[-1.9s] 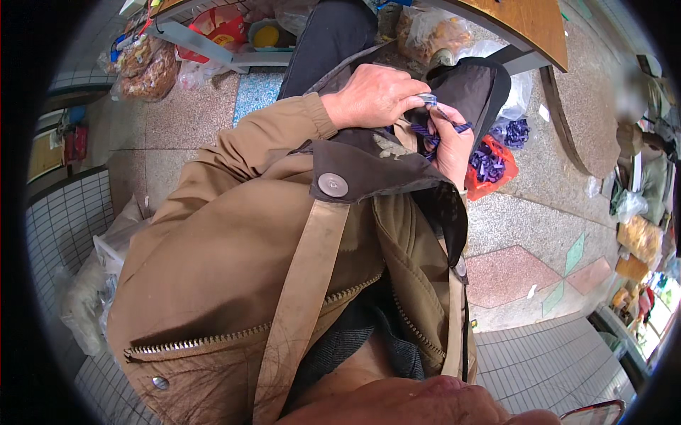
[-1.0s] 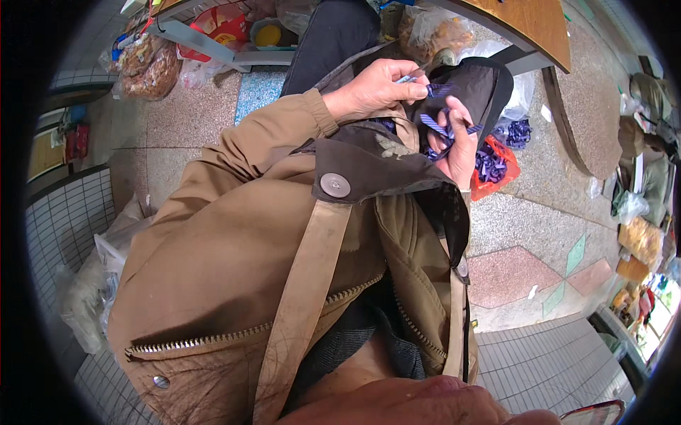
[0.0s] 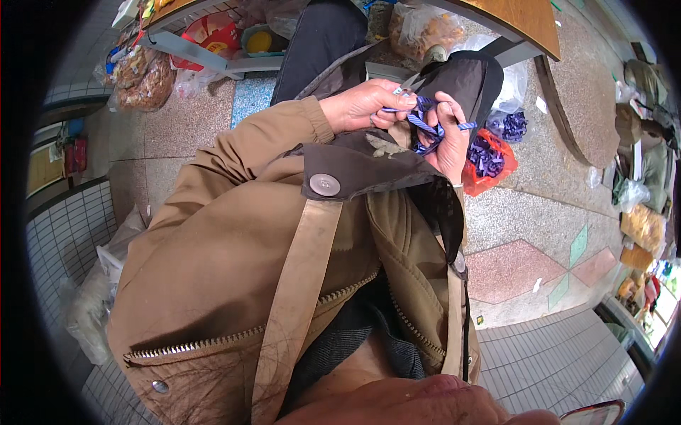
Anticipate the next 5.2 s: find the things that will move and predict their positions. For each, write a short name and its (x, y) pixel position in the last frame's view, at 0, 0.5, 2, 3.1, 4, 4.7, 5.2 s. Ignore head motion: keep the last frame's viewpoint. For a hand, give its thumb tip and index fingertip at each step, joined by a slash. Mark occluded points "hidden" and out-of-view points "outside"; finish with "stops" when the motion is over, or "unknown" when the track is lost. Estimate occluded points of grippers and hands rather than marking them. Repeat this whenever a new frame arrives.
small thread snips with light blue handle: (404, 88) (417, 96) (407, 88) (419, 99) (415, 110) (391, 69) (396, 79)
bunch of purple striped ribbon bows: (430, 135) (429, 134) (425, 139) (424, 138) (426, 139) (423, 139) (417, 141)
purple striped ribbon bow: (421, 105) (426, 108) (412, 110) (421, 109) (428, 121) (407, 94) (416, 101)
left hand: (413, 102)/(413, 105) (419, 101)/(418, 92) (416, 97)/(413, 111) (419, 103)/(422, 99) (413, 116)/(411, 108) (405, 81)/(398, 94) (406, 92)/(402, 101)
right hand: (444, 105)/(438, 94) (437, 106)/(437, 104) (431, 105)/(428, 94) (431, 105)/(432, 105) (435, 106)/(435, 102) (426, 107)/(421, 95) (422, 107)/(415, 104)

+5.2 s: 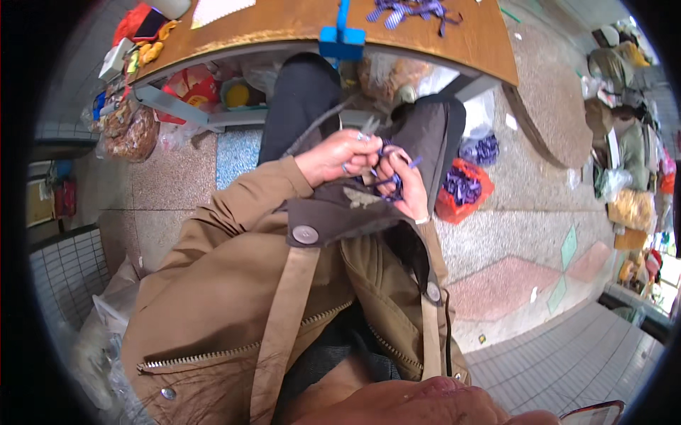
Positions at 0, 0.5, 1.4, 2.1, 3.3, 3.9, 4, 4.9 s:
small thread snips with light blue handle: (366, 131) (364, 136) (376, 143) (371, 136) (375, 144) (380, 143) (378, 144) (353, 126)
purple striped ribbon bow: (386, 150) (381, 163) hidden (391, 144) (388, 147) (387, 147) (387, 146) (378, 142)
left hand: (376, 142)/(373, 152) (380, 151)/(377, 155) (368, 145)/(372, 135) (376, 143)/(373, 132) (375, 150)/(371, 144) (376, 148)/(373, 145) (376, 149)/(374, 147) (365, 136)/(367, 140)
right hand: (392, 155)/(386, 153) (396, 152)/(394, 153) (376, 157)/(377, 156) (395, 153)/(394, 150) (390, 156)/(390, 153) (389, 156)/(389, 153) (389, 156)/(390, 153) (402, 154)/(401, 141)

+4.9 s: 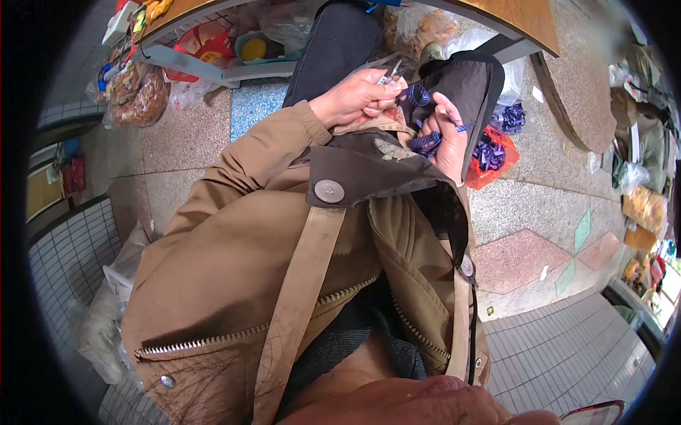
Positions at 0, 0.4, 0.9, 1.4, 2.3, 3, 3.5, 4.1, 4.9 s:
small thread snips with light blue handle: (388, 75) (425, 19) (435, 42) (425, 101) (426, 91) (418, 95) (417, 81) (421, 104) (415, 107)
bunch of purple striped ribbon bows: (428, 142) (434, 141) (444, 138) (436, 135) (435, 144) stops
purple striped ribbon bow: (415, 95) (455, 38) hidden hidden hidden hidden hidden hidden hidden
purple striped ribbon bow: hidden hidden hidden (437, 122) (432, 102) (427, 101) (430, 101) (441, 103) (439, 101)
left hand: (401, 87)/(402, 92) (443, 34)/(438, 40) (457, 56)/(449, 60) (438, 121)/(424, 119) (422, 99)/(422, 87) (417, 101)/(418, 93) (411, 87)/(413, 80) (414, 108)/(415, 100) (410, 111)/(408, 107)
right hand: (438, 110)/(437, 97) (450, 108)/(444, 99) (466, 104)/(461, 99) (457, 103)/(447, 96) (434, 109)/(431, 105) (431, 110)/(430, 107) (446, 108)/(440, 110) (457, 108)/(448, 108) (451, 107)/(446, 104)

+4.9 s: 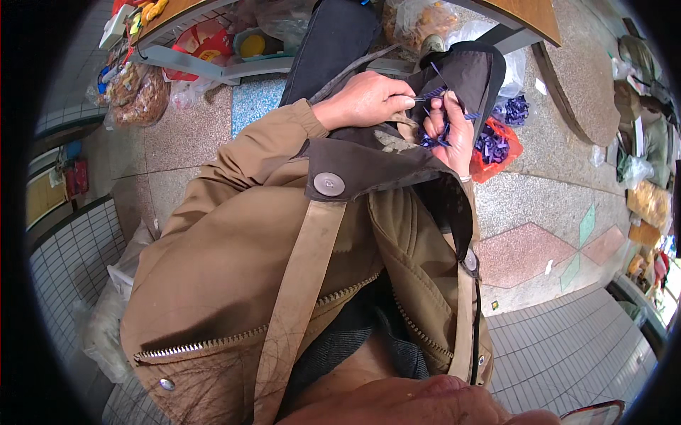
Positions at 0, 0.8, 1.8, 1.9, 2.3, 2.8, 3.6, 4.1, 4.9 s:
small thread snips with light blue handle: (414, 98) (409, 56) (396, 67) (397, 68) (405, 74) (414, 81) (406, 85) (411, 88) (405, 82)
bunch of purple striped ribbon bows: (437, 136) (430, 134) (435, 140) (435, 140) (425, 135) (420, 135) (430, 136) stops
purple striped ribbon bow: (438, 91) (424, 87) (419, 88) (420, 91) (425, 96) (415, 95) (424, 90) stops
left hand: (409, 102)/(407, 98) (416, 62)/(415, 52) (410, 81)/(409, 86) (411, 87)/(409, 91) (419, 96)/(415, 95) (411, 95)/(408, 78) (413, 90)/(408, 82) (412, 94)/(408, 87) (413, 94)/(410, 91)
right hand: (451, 97)/(446, 95) (430, 98)/(431, 96) (442, 97)/(423, 95) (445, 96)/(427, 95) (426, 98)/(428, 94) (412, 101)/(416, 99) (432, 97)/(429, 97) stops

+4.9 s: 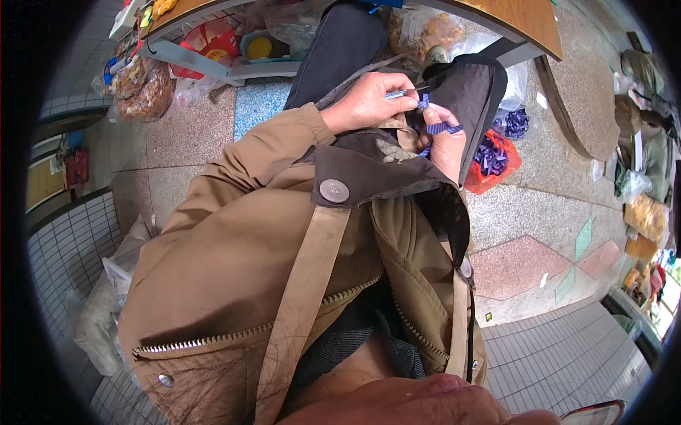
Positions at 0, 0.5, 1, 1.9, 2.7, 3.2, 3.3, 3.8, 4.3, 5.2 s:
small thread snips with light blue handle: (406, 92) (405, 98) (414, 34) outside (436, 98) (410, 66) (413, 71) (432, 100) (430, 100) (428, 108)
bunch of purple striped ribbon bows: (428, 149) (430, 146) (437, 143) (436, 145) (434, 138) (439, 148) (436, 149) (436, 151) (436, 150) (442, 150)
purple striped ribbon bow: (424, 102) (426, 105) (442, 39) outside hidden hidden hidden hidden hidden hidden
purple striped ribbon bow: hidden hidden hidden hidden (452, 122) (434, 94) (434, 99) (436, 106) (434, 106) (448, 104)
left hand: (415, 104)/(411, 101) (412, 107)/(410, 104) (430, 42)/(429, 40) outside (447, 118)/(441, 113) (429, 88)/(427, 85) (428, 94)/(426, 91) (428, 104)/(427, 94) (423, 104)/(425, 99) (420, 113)/(422, 105)
right hand: (429, 109)/(425, 108) (438, 108)/(435, 109) (447, 113)/(446, 112) (439, 115)/(438, 108) (434, 110)/(436, 102) (444, 111)/(445, 101) (441, 110)/(441, 102) (438, 112)/(437, 111) (436, 113)/(435, 111) (460, 110)/(449, 114)

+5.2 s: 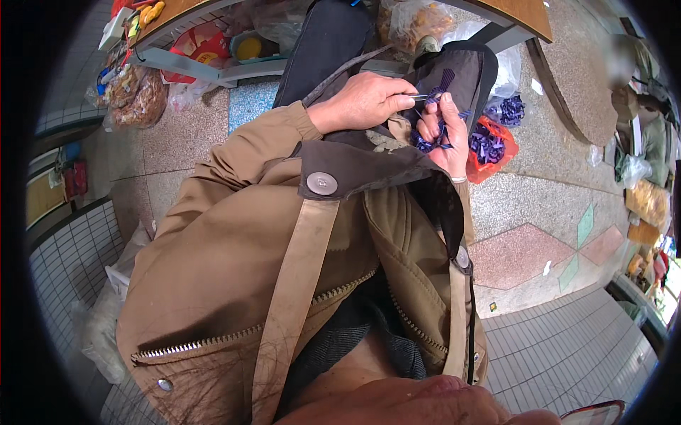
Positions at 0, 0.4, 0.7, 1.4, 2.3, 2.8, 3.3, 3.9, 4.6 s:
small thread snips with light blue handle: (418, 97) (419, 98) (419, 98) (418, 98) (413, 98) (396, 53) (401, 70) (400, 74) (411, 86)
bunch of purple striped ribbon bows: (434, 138) (432, 137) (431, 138) (430, 137) (428, 136) (423, 138) (424, 139) (428, 138) (429, 117)
purple striped ribbon bow: (438, 91) (437, 91) (436, 93) (433, 94) (430, 93) (418, 89) (418, 87) (421, 96) (411, 98)
right hand: (451, 96)/(439, 102) (448, 96)/(436, 100) (448, 96)/(437, 100) (446, 95)/(437, 105) (445, 94)/(435, 102) (421, 98)/(424, 98) (427, 96)/(429, 87) (438, 97)/(427, 100) (410, 98)/(415, 96)

